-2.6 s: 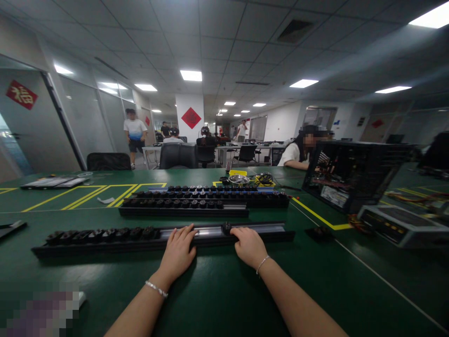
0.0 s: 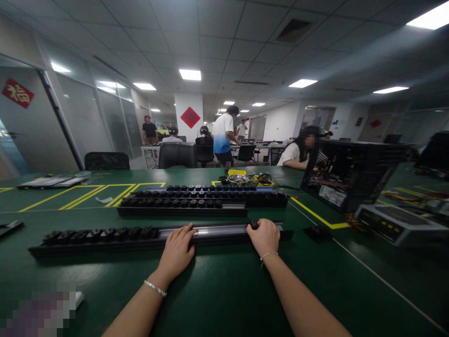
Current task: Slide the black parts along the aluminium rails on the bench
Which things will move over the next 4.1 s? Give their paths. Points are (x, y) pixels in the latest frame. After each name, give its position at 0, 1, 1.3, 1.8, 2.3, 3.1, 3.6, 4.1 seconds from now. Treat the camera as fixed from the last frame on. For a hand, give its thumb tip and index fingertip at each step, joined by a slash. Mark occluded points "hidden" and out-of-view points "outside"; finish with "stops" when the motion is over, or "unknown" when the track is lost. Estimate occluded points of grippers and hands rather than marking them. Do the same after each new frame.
small black plastic part: (254, 225) (264, 224) (268, 224) (273, 223) (277, 223) (280, 224) (280, 224) (285, 223)
right hand: (251, 225)/(256, 226) (260, 224)/(265, 225) (264, 224)/(270, 223) (269, 223)/(275, 223) (272, 223)/(278, 223) (275, 223)/(283, 223) (275, 222)/(283, 222) (279, 222)/(286, 221)

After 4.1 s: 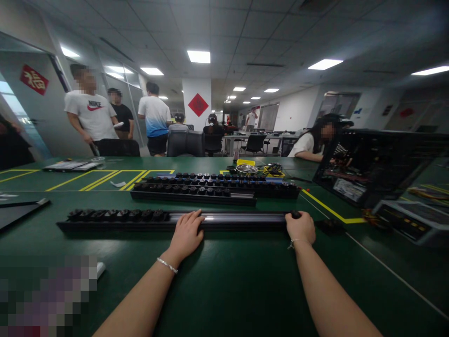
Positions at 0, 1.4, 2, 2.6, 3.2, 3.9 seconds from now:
small black plastic part: (296, 214) (310, 216) (316, 222) (318, 217) (316, 225) (316, 225)
right hand: (289, 213)/(297, 213) (303, 215)/(309, 215) (309, 221)/(317, 221) (313, 215)/(318, 216) (270, 213)/(267, 216) (270, 214)/(267, 217)

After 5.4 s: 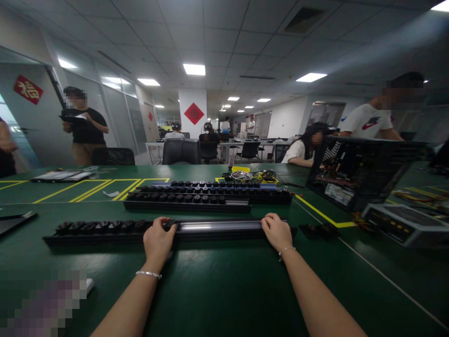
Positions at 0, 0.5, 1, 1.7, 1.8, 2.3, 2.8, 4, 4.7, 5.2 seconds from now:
small black plastic part: (166, 225) (171, 225) (173, 225) (176, 225) (177, 225) (181, 225) (187, 224) (198, 224) (205, 224) (209, 223)
left hand: (173, 225)/(166, 220) (177, 226)/(167, 224) (177, 226)/(170, 225) (180, 226)/(173, 226) (180, 226)/(173, 226) (182, 226)/(176, 227) (184, 227)/(182, 225) (191, 233)/(192, 227) (196, 237)/(199, 228) (198, 241)/(205, 229)
right hand: (264, 220)/(262, 225) (258, 228)/(262, 228) (257, 227)/(262, 229) (257, 227)/(262, 230) (257, 227)/(263, 230) (257, 227)/(263, 230) (262, 224)/(262, 229) (261, 225)/(259, 227) (219, 228)/(219, 219) (209, 225)/(211, 218)

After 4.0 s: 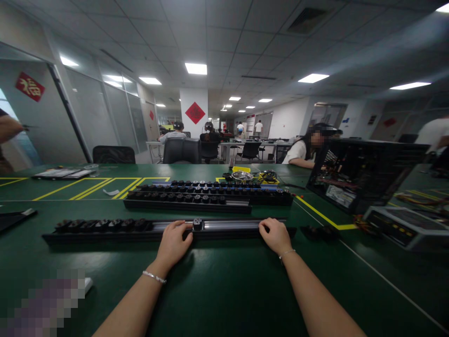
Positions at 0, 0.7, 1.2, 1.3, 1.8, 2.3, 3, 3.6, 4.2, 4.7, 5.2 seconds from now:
small black plastic part: (198, 224) (205, 224) (209, 223) (210, 222) (211, 223) (217, 223) (224, 223) (230, 223) (233, 222) (238, 221) (241, 222)
left hand: (191, 233)/(192, 226) (195, 237)/(199, 228) (197, 241)/(205, 229) stops
right hand: (262, 225)/(260, 228) (219, 229)/(219, 219) (209, 225)/(211, 218) (209, 225)/(212, 217) (210, 223)/(213, 218) (215, 223)/(217, 221) (223, 223)/(225, 221) (229, 223)/(231, 221) (231, 222)/(234, 222) (235, 222)/(238, 224) (239, 222)/(242, 224)

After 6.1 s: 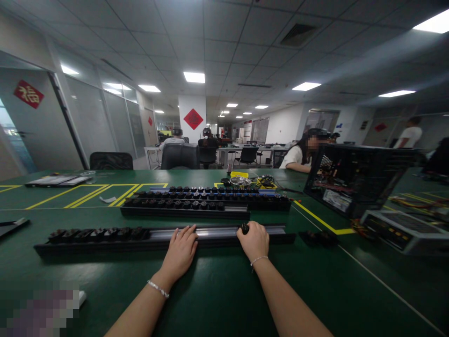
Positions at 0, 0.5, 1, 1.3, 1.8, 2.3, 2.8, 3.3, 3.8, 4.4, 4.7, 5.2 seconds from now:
small black plastic part: (245, 228) (246, 228) (251, 228) (256, 228) (262, 228) (268, 228) (275, 227) (282, 228) (288, 228) (294, 228) (295, 228) (301, 228)
left hand: (196, 242)/(200, 238) (196, 243)/(199, 239) (196, 242)/(198, 240) (196, 243)/(198, 240) (196, 242)/(198, 240) (196, 242)/(198, 240) (196, 242)/(198, 240) (196, 242)/(198, 240) (196, 242)/(198, 239) (191, 237)/(190, 223) (193, 240)/(193, 229) (193, 239)/(193, 229)
right hand: (242, 228)/(245, 230) (244, 229)/(247, 230) (250, 229)/(252, 230) (254, 228)/(257, 228) (259, 228)/(264, 227) (264, 229)/(268, 226) (271, 228)/(275, 227) (278, 227)/(284, 226) (283, 227)/(289, 226) (289, 226)/(293, 225) (288, 226)/(294, 225) (295, 227)/(299, 226)

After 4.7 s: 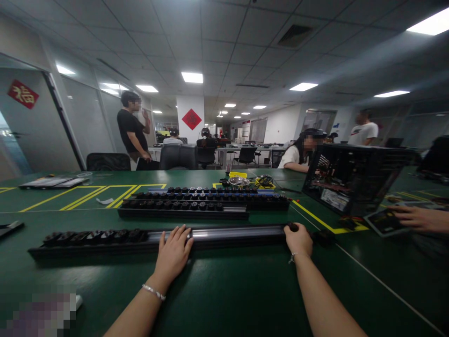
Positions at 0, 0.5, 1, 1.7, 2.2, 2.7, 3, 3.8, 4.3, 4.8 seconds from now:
small black plastic part: (293, 227) (299, 228) (302, 230) (307, 232) (305, 229) (307, 226) hidden hidden hidden hidden
left hand: (191, 241)/(192, 230) (191, 240)/(191, 231) (191, 240)/(191, 231) (191, 240)/(190, 232) (174, 232)/(172, 224) (143, 233)/(133, 229) (142, 232)/(134, 229) (144, 232)/(139, 230) (145, 235)/(140, 231) (150, 233)/(144, 231)
right hand: (287, 226)/(292, 225) (293, 227)/(297, 226) (295, 228)/(301, 229) (301, 231)/(307, 230) (305, 230)/(304, 224) (307, 227)/(307, 224) (281, 223)/(280, 227) (268, 231)/(262, 224) stops

